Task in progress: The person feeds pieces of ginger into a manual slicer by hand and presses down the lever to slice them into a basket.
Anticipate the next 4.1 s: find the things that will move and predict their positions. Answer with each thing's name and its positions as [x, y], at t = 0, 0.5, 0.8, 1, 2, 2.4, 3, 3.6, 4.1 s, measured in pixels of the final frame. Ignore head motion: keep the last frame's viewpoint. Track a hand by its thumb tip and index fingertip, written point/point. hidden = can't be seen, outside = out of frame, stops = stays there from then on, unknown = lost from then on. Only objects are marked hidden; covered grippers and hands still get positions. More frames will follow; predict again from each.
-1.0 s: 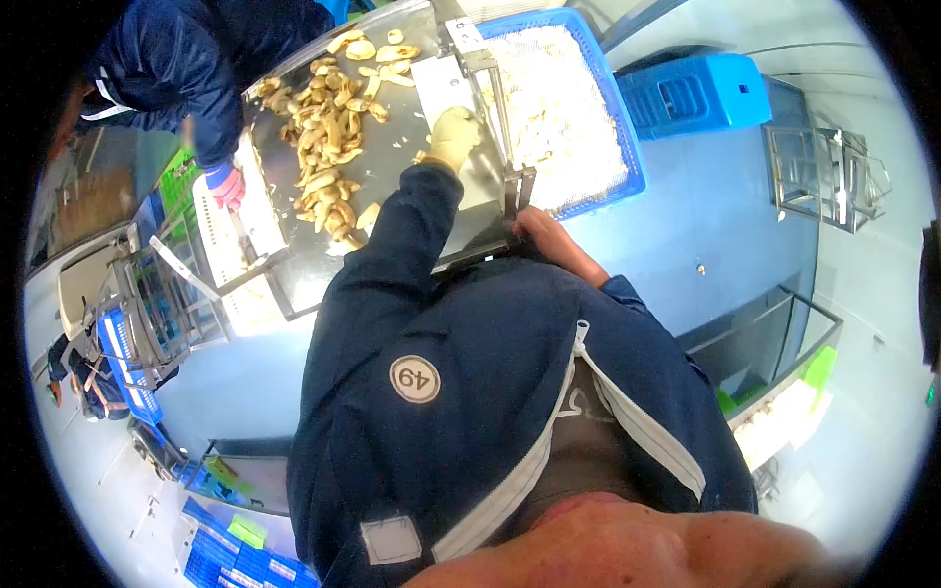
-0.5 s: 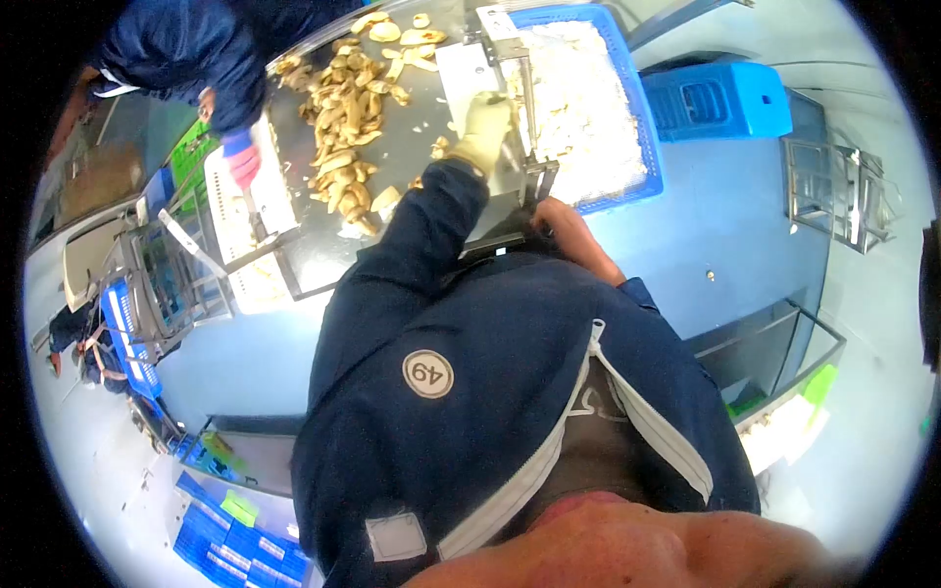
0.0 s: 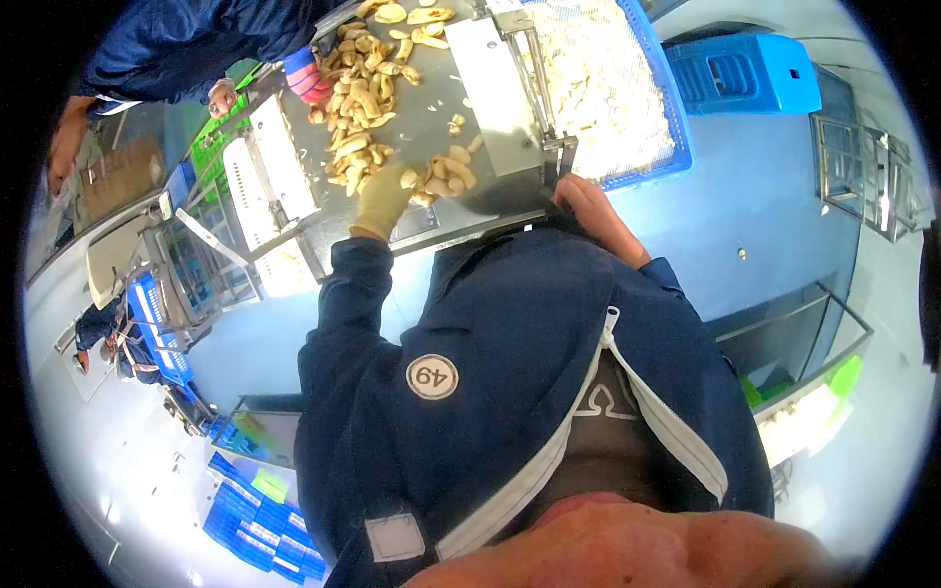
small peeled ginger piece: [410, 178] [506, 81] [510, 81] [511, 78] [515, 79] hidden hidden hidden hidden
left hand: [412, 172]/[403, 166] [511, 84]/[512, 80] [510, 81]/[511, 78] [509, 80]/[508, 79] [513, 79]/[516, 83] [513, 85]/[515, 84] [470, 75]/[468, 68] [422, 78]/[412, 78] [518, 85]/[512, 75]
right hand: [562, 187]/[561, 200] [564, 183]/[563, 199] [570, 166]/[564, 191] [563, 185]/[562, 199] [564, 178]/[563, 198] [564, 184]/[560, 197] [564, 186]/[562, 200] [564, 185]/[564, 201] [570, 165]/[564, 190]

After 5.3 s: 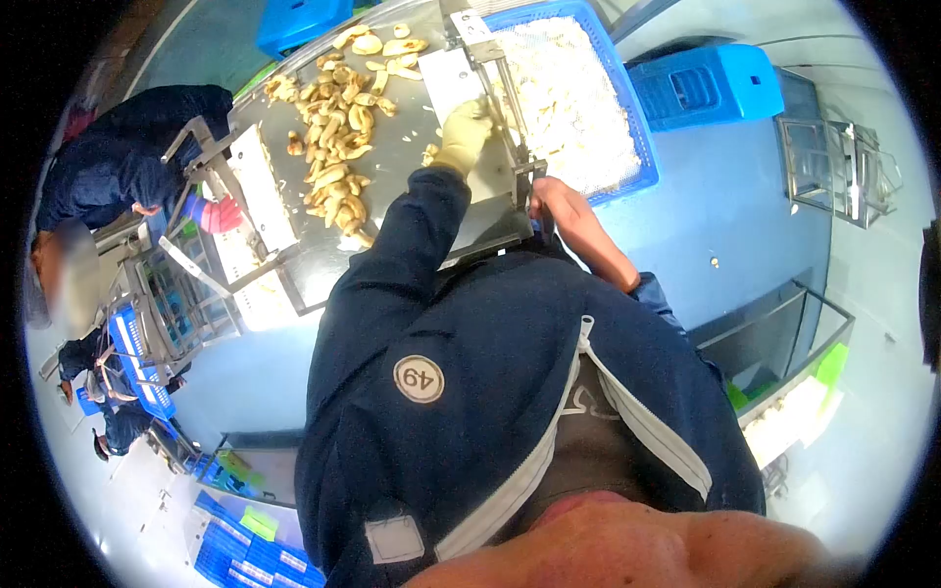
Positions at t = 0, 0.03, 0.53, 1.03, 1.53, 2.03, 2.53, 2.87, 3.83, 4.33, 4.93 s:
long peeled ginger piece: [404, 47] [404, 47] [404, 47] [404, 47] [403, 35] [403, 22] [479, 107] [486, 112] [488, 109] hidden hidden
left hand: [493, 118]/[493, 104] [491, 118]/[490, 105] [491, 118]/[485, 109] [498, 113]/[504, 110] [420, 41]/[413, 41] [411, 31]/[412, 31] [481, 105]/[481, 99] [486, 109]/[488, 102] [487, 106]/[487, 104] [494, 103]/[494, 103] [425, 65]/[419, 67]
right hand: [542, 186]/[536, 209] [539, 191]/[535, 212] [535, 203]/[533, 216] [536, 208]/[534, 219] [534, 209]/[534, 219] [534, 207]/[534, 217] [540, 192]/[538, 214] [535, 203]/[533, 217] [540, 188]/[537, 210] [533, 210]/[532, 219] [534, 209]/[532, 215]

